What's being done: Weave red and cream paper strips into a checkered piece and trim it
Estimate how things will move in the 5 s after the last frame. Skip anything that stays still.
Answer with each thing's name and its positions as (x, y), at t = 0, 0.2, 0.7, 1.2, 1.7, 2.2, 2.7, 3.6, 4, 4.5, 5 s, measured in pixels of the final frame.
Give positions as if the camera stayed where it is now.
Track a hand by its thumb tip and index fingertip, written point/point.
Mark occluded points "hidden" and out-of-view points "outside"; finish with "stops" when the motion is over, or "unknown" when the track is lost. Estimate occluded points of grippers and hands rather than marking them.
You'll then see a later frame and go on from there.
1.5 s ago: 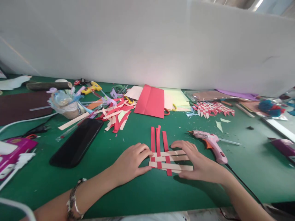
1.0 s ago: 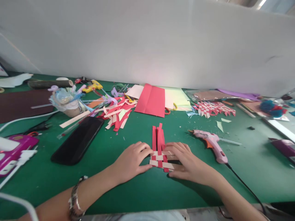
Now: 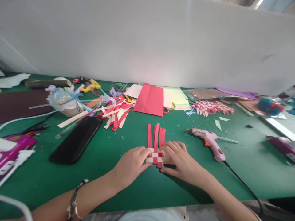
left hand: (150, 164)/(149, 160) (149, 162)/(146, 160) (147, 161)/(147, 161) (154, 166)/(159, 151) (152, 190)/(159, 163) (150, 190)/(160, 164) (151, 189)/(160, 164) (147, 161)/(148, 153) (145, 157)/(144, 155) (147, 162)/(150, 159) (148, 163)/(147, 163)
right hand: (163, 168)/(161, 155) (163, 169)/(161, 155) (163, 167)/(161, 155) (162, 166)/(161, 155) (160, 166)/(160, 155) (163, 163)/(160, 155) (161, 163)/(159, 153) (164, 161)/(159, 152) (161, 163)/(157, 152) (157, 161)/(155, 150) (154, 161)/(154, 151)

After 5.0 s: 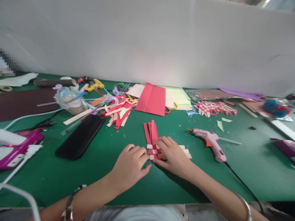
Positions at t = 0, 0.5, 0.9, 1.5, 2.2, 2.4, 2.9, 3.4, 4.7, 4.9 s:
red and cream woven paper strips: (155, 149) (154, 149) (155, 147) (156, 145) stops
left hand: (149, 161)/(147, 161) (153, 158)/(146, 156) (149, 156)/(150, 142) (152, 174)/(155, 151) (151, 179)/(155, 153) (156, 186)/(159, 154) unknown
right hand: (155, 159)/(155, 149) (157, 161)/(154, 151) (160, 160)/(156, 151) (157, 155)/(154, 148) (158, 154)/(155, 145) (164, 146)/(162, 139) (165, 141)/(168, 149) (163, 141)/(165, 149) (170, 151)/(168, 152) (170, 149)/(170, 152)

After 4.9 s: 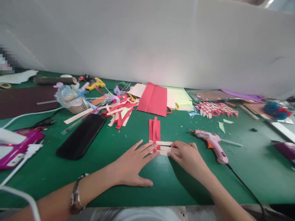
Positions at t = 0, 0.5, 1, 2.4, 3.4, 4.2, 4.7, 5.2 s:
right hand: (172, 150)/(172, 153) (169, 144)/(172, 151) (170, 147)/(172, 150) (175, 155)/(172, 152) (168, 157)/(163, 153) (169, 151)/(164, 153) (169, 150)/(166, 155) (169, 148)/(165, 152)

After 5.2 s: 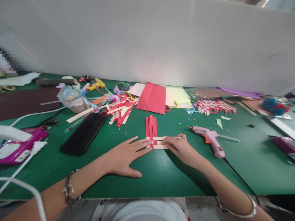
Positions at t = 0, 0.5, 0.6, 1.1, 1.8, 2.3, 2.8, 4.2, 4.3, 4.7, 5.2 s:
left hand: (142, 179)/(153, 150) (151, 150)/(150, 147) (150, 150)/(150, 147) (149, 150)/(148, 148) (148, 150)/(151, 145) (146, 154)/(152, 149) (145, 158)/(152, 149) stops
right hand: (167, 143)/(163, 147) (165, 145)/(162, 146) (165, 144)/(161, 145) (165, 143)/(163, 146) (166, 145)/(163, 146) (168, 143)/(165, 144) (164, 145)/(164, 144) (162, 135)/(155, 127) (162, 134)/(156, 133) (166, 137)/(162, 142) (165, 145)/(164, 145)

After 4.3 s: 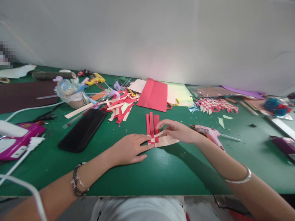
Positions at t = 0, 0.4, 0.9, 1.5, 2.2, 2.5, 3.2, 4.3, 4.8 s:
left hand: (146, 156)/(153, 147) (146, 156)/(153, 148) (146, 156)/(153, 147) (146, 156)/(159, 146) (146, 156)/(153, 147) (146, 156)/(155, 147) (146, 155)/(156, 147) (145, 155)/(153, 147) (145, 155)/(153, 147)
right hand: (164, 132)/(158, 131) (168, 136)/(163, 141) (167, 144)/(166, 143) (167, 142)/(166, 144) (172, 140)/(167, 140) (171, 145)/(169, 142) (170, 143)/(170, 147) (164, 141)/(169, 140) (160, 136)/(166, 143)

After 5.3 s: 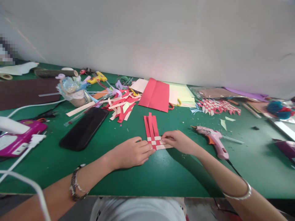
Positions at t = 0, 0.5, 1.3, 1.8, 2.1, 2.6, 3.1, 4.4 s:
red and cream woven paper strips: (155, 140) (155, 139) (155, 139) (155, 138) (155, 131) (153, 133) (153, 133) (153, 136)
left hand: (148, 157)/(154, 153) (149, 155)/(153, 145) (152, 149)/(150, 139) (152, 150)/(148, 139) (151, 138)/(149, 135) (148, 134)/(145, 141) (150, 135)/(143, 143) (151, 147)/(151, 135)
right hand: (163, 139)/(163, 144) (162, 141)/(163, 145) (162, 141)/(162, 146) (163, 140)/(163, 144) (163, 136)/(163, 140) (160, 137)/(161, 142) (160, 137)/(161, 143) (156, 149)/(153, 135)

